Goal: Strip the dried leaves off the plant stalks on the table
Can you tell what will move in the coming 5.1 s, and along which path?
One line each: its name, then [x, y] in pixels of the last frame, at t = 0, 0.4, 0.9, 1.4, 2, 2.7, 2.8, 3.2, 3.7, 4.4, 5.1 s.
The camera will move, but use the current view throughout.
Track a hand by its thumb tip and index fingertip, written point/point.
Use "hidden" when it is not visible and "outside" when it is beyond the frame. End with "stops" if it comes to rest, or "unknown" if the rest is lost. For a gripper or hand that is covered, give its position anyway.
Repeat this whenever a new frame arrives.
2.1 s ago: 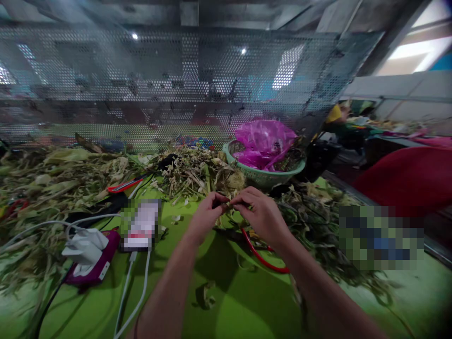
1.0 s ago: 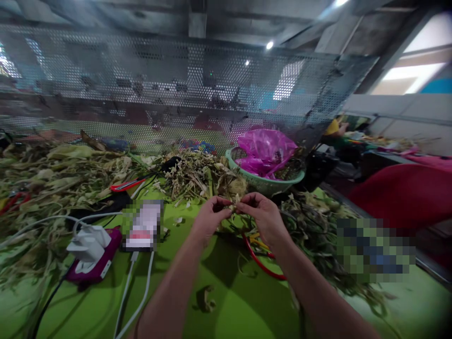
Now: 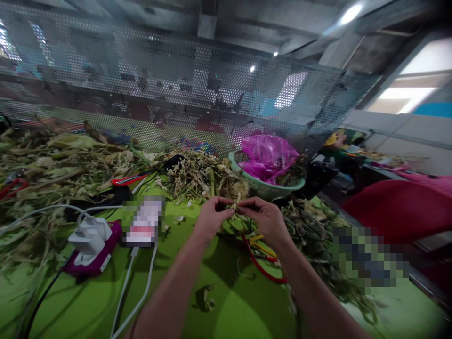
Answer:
dried plant stalk with pale strips: [234, 205] [232, 205] [233, 205] [234, 206] [239, 207] [238, 206] [238, 207] [242, 210] [236, 204] stops
left hand: [235, 210]/[232, 204] [236, 209]/[231, 204] [237, 209]/[230, 205] [234, 209]/[230, 208] [239, 210]/[236, 208] [242, 209]/[236, 205] [242, 208]/[238, 207] [248, 217]/[238, 216] [239, 208]/[233, 204] [238, 206]/[229, 207] [241, 207]/[233, 205]
right hand: [239, 208]/[238, 205] [241, 208]/[235, 205] [241, 209]/[236, 207] [240, 211]/[238, 207] [247, 210]/[245, 193] [243, 211]/[242, 191] [247, 206]/[245, 189] [249, 205]/[251, 191] [241, 207]/[241, 202] [240, 208]/[241, 209] [240, 206]/[241, 209]

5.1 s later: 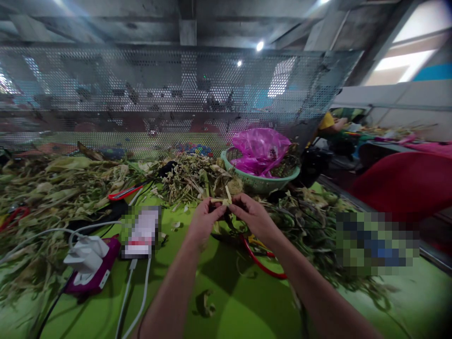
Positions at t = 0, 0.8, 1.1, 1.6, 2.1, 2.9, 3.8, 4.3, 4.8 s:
left hand: [229, 206]/[223, 206] [223, 205]/[221, 206] [227, 204]/[226, 202] [237, 210]/[240, 209] [241, 216]/[245, 214] [218, 201]/[223, 205] [222, 202]/[220, 202] stops
right hand: [230, 205]/[233, 208] [233, 207]/[234, 212] [231, 206]/[231, 208] [238, 199]/[241, 205] [234, 206]/[231, 203] [240, 198]/[241, 194] [226, 212]/[225, 215] [228, 213]/[230, 221] [226, 214]/[231, 225]

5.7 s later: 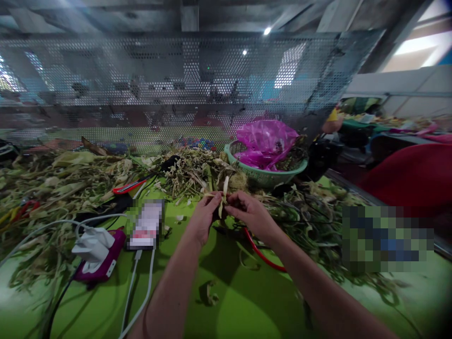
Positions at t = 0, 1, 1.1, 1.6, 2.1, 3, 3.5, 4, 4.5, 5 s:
dried plant stalk with pale strips: [223, 200] [230, 203] [233, 203] [237, 202] [235, 201] [225, 200] [233, 199] [229, 198] stops
left hand: [222, 195]/[224, 195] [229, 198]/[228, 201] [230, 201]/[231, 203] [238, 209]/[238, 201] [237, 203]/[236, 204] [230, 200]/[223, 199] [233, 204]/[230, 202] [229, 201]/[228, 201] [228, 200]/[227, 198] [229, 199]/[226, 198]
right hand: [227, 207]/[229, 206] [234, 199]/[235, 201] [236, 197]/[240, 204] [240, 194]/[245, 200] [240, 194]/[245, 201] [230, 206]/[231, 203] [241, 192]/[240, 197] [233, 203]/[235, 200] [234, 203]/[238, 202] [234, 205]/[233, 195]

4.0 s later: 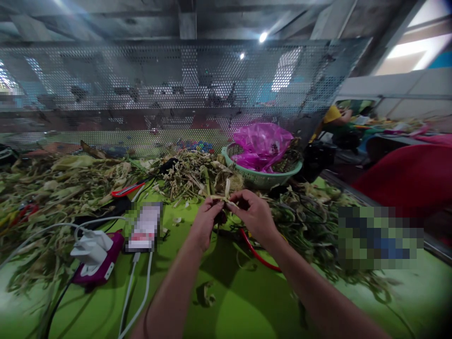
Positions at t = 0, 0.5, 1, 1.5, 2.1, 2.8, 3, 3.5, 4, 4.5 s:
left hand: [225, 203]/[224, 203] [224, 202]/[223, 200] [225, 201]/[222, 200] [229, 204]/[228, 201] [231, 205]/[230, 205] [223, 205]/[225, 205] [226, 208]/[227, 207] [226, 207]/[228, 205] [232, 206]/[230, 212] [227, 202]/[228, 207]

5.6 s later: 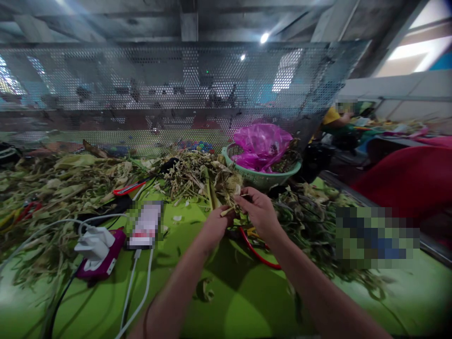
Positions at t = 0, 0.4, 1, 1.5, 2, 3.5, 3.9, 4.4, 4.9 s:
dried plant stalk with pale strips: [233, 206] [230, 203] [220, 203] [221, 204] [214, 204] [225, 205] [227, 202] [232, 205] [235, 206]
left hand: [242, 214]/[239, 217] [228, 204]/[232, 206] [221, 200]/[218, 202] [220, 202]/[217, 204] [213, 198]/[210, 200] [226, 206]/[228, 210] [224, 206]/[224, 210] [232, 209]/[235, 210] [237, 211]/[236, 213]
right hand: [235, 195]/[237, 198] [232, 199]/[233, 201] [224, 203]/[228, 212] [226, 206]/[228, 210] [218, 214]/[219, 215] [231, 202]/[232, 204] [234, 196]/[235, 195] [234, 198]/[239, 204] [236, 196]/[241, 201]

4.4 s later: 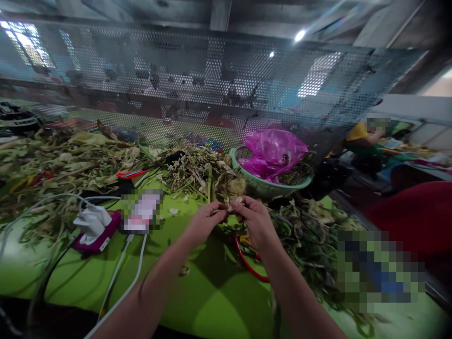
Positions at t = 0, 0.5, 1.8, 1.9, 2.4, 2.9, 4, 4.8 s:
dried plant stalk with pale strips: [230, 208] [232, 210] [235, 212] [235, 212] [230, 209] [230, 211] [212, 208] [212, 217]
left hand: [228, 213]/[232, 214] [233, 216]/[232, 217] [233, 223]/[231, 216] [234, 222]/[231, 216] [234, 215]/[231, 214] [233, 217]/[231, 215] [212, 200]/[208, 199] [222, 215]/[216, 219]
right hand: [232, 202]/[236, 208] [234, 201]/[238, 206] [240, 198]/[244, 203] [240, 198]/[245, 203] [239, 198]/[244, 203] [231, 202]/[236, 207] [216, 219]/[215, 218] [306, 251]/[301, 251]

